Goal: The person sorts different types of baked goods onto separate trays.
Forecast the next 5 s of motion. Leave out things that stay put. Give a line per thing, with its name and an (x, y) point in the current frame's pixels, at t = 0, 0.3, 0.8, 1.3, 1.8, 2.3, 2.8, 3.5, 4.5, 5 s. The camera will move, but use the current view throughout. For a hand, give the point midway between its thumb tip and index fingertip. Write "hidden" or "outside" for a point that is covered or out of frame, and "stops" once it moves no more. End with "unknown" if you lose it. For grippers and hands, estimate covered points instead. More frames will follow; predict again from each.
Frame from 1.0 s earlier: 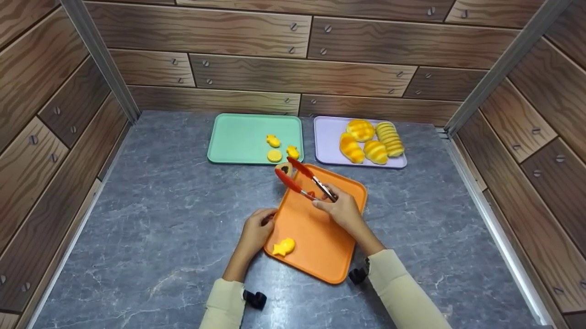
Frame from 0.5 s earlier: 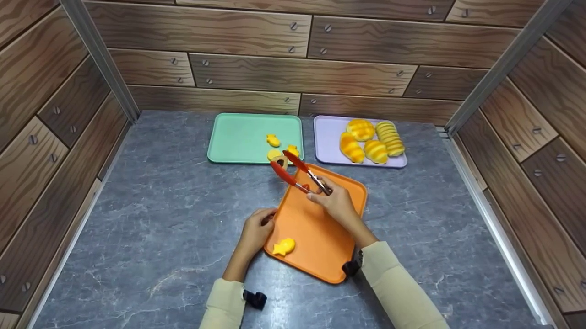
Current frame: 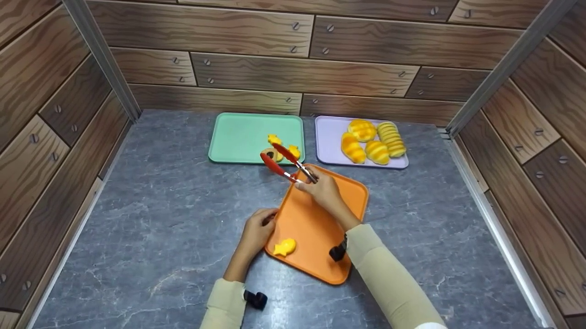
red-tipped metal tongs: (290, 167) (284, 163) (274, 161) (282, 164) (296, 177) (314, 211) (325, 237) (323, 252) (325, 247) (327, 234)
heart-shaped cookie with dark center: (270, 154) (264, 151) (257, 151) stops
yellow fish-shaped cookie: (286, 247) (286, 247) (286, 247) (286, 247) (286, 247) (286, 247) (286, 247) (286, 247) (291, 236) (294, 219)
right hand: (308, 180) (300, 177) (292, 171) (298, 178) (314, 190) (332, 221) (345, 243) (343, 255) (346, 252) (348, 242)

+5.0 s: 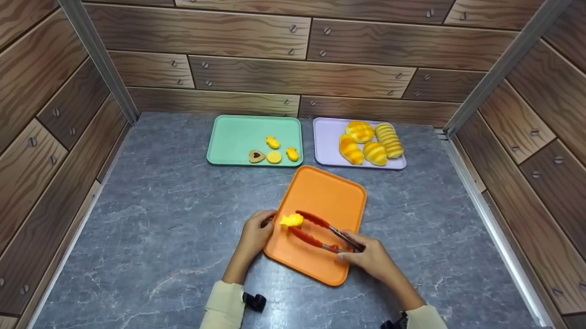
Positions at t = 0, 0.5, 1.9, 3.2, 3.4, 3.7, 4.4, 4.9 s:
red-tipped metal tongs: (326, 236) (325, 230) (312, 170) (303, 154) (302, 153) (303, 155) (318, 168) (337, 181)
yellow fish-shaped cookie: (292, 220) (289, 212) (290, 150) (287, 137) stops
right hand: (346, 243) (343, 237) (325, 182) (314, 168) (313, 166) (317, 168) (331, 182) (350, 194)

